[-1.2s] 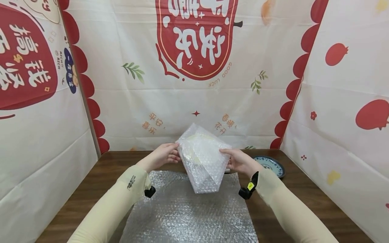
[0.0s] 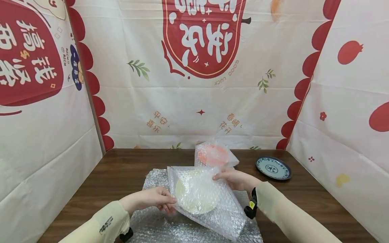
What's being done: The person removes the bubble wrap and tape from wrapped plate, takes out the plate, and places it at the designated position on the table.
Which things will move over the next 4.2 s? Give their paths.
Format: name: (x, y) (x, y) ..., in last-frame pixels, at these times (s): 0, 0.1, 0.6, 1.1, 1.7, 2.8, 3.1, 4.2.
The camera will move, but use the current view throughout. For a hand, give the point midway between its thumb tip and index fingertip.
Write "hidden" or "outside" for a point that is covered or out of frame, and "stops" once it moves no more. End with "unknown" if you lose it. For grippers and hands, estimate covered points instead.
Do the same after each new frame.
cream plate with small printed motifs: (197, 192) (196, 194) (193, 200) stops
clear bubble wrap sheet: (204, 199) (203, 200) (199, 205) (198, 206) (199, 207) (200, 209) (199, 209) (196, 208)
left hand: (181, 206) (180, 208) (177, 213) (174, 213) (189, 195) (199, 204) (191, 206) (173, 206)
right hand: (219, 174) (217, 178) (215, 188) (218, 182) (206, 197) (204, 205) stops

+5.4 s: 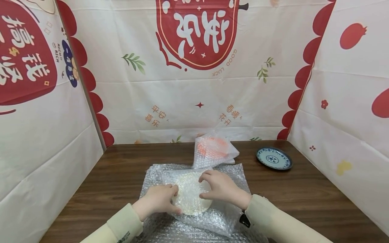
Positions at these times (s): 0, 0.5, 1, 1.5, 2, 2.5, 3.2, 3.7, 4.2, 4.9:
clear bubble wrap sheet: (199, 201) (199, 200) (200, 198) (201, 196) (204, 197) (204, 198) (204, 198) (205, 198) (204, 197) (202, 193)
left hand: (185, 205) (185, 206) (184, 206) (184, 207) (184, 207) (183, 207) (185, 207) (190, 198) (194, 196) (194, 194)
right hand: (205, 189) (210, 177) (223, 168) (237, 166) (249, 180) (253, 186) (254, 186) (233, 194) (234, 193) (231, 186)

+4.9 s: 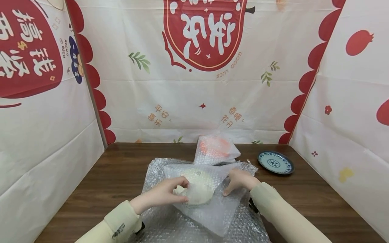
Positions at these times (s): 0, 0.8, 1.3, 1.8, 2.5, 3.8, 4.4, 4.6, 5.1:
clear bubble wrap sheet: (204, 194) (201, 197) (202, 197) (201, 196) (202, 197) (187, 198) (190, 192) stops
left hand: (196, 195) (197, 215) (200, 220) (207, 213) (196, 197) (153, 215) (147, 218) stops
right hand: (232, 188) (230, 184) (230, 184) (226, 184) (219, 181) (222, 177) (226, 158) stops

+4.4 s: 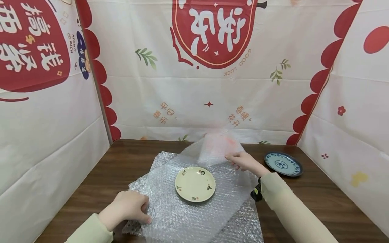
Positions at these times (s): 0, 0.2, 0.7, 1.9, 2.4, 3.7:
cream plate with small printed motifs: (195, 184) (195, 184) (195, 184) (193, 184) (193, 184) (216, 165)
left hand: (152, 218) (152, 217) (154, 217) (172, 203) stops
right hand: (232, 158) (233, 155) (231, 157) (215, 179) (216, 178) (239, 163)

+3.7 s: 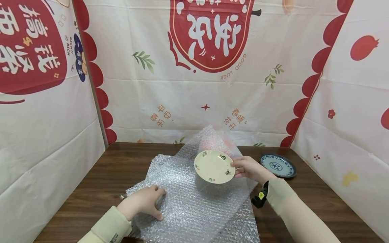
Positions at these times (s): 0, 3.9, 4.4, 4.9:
cream plate with small printed motifs: (215, 167) hidden (318, 186) (318, 186)

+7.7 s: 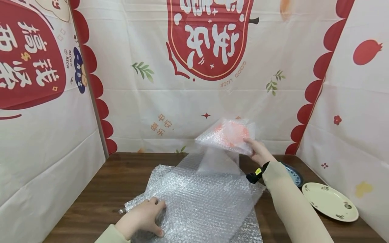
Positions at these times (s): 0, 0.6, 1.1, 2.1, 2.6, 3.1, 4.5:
bubble-wrapped orange plate: (232, 134) (232, 122) (217, 141) (200, 189) (200, 192) stops
left hand: (170, 221) (171, 220) (169, 220) (167, 209) (185, 199) (193, 205) (192, 209)
right hand: (250, 139) (254, 127) (240, 146) (224, 190) (224, 193) (226, 186) (212, 192)

